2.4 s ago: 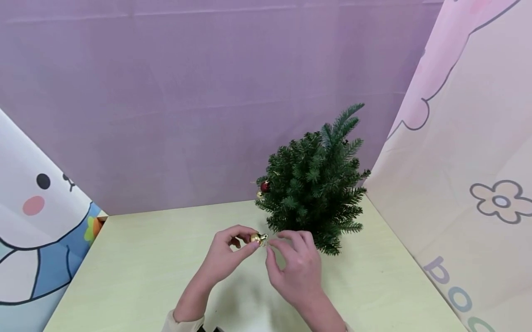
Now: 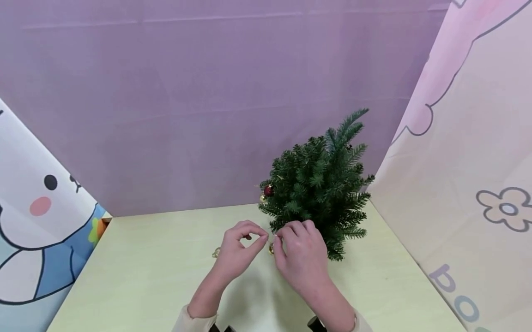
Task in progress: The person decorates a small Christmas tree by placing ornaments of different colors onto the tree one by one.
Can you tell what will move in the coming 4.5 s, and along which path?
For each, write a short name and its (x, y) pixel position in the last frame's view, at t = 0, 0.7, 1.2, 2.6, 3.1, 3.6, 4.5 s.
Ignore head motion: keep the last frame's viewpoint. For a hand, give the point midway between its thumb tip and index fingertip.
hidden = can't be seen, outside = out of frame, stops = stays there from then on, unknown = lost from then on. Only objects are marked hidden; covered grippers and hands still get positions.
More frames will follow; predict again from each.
left hand: (266, 237) (275, 231) (276, 230) (274, 241) (255, 248) (227, 254) (209, 253)
right hand: (276, 238) (285, 232) (286, 232) (346, 212) (370, 197) (378, 174) (361, 173)

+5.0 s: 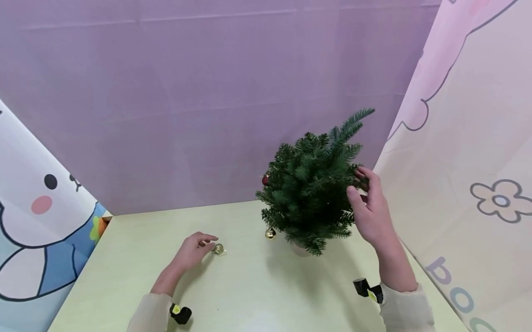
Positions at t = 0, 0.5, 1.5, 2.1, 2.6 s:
glittery gold ball ornament: (218, 248) (215, 252) (202, 253) stops
left hand: (213, 243) (218, 250) (198, 251) (202, 253) (204, 253)

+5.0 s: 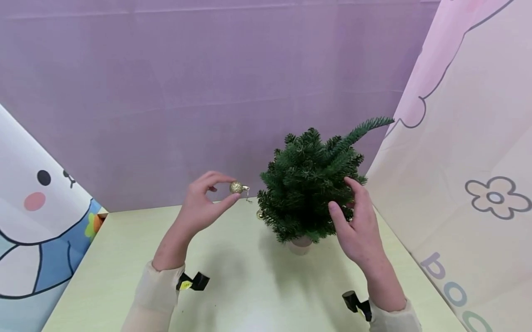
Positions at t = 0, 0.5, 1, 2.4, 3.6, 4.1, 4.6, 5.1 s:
glittery gold ball ornament: (236, 187) (253, 177) (270, 172) (267, 179) (262, 185) (267, 199) (272, 213) (275, 212)
left hand: (236, 190) (253, 178) (270, 172) (267, 180) (262, 187) (272, 194) (277, 194) (280, 195)
right hand: (337, 190) (341, 186) (303, 184) (277, 182) (282, 193) (281, 191) (283, 191) (288, 191)

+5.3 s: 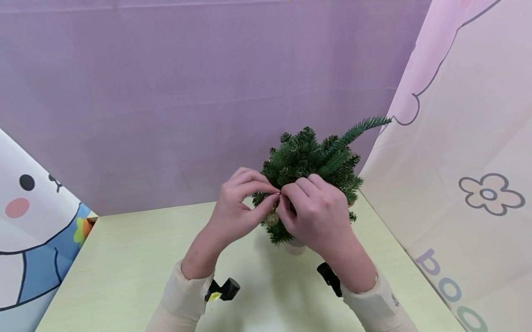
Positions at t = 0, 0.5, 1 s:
glittery gold ball ornament: (273, 218) (280, 210) (278, 190)
left hand: (277, 197) (280, 185) (280, 167)
right hand: (286, 196) (293, 188) (292, 174)

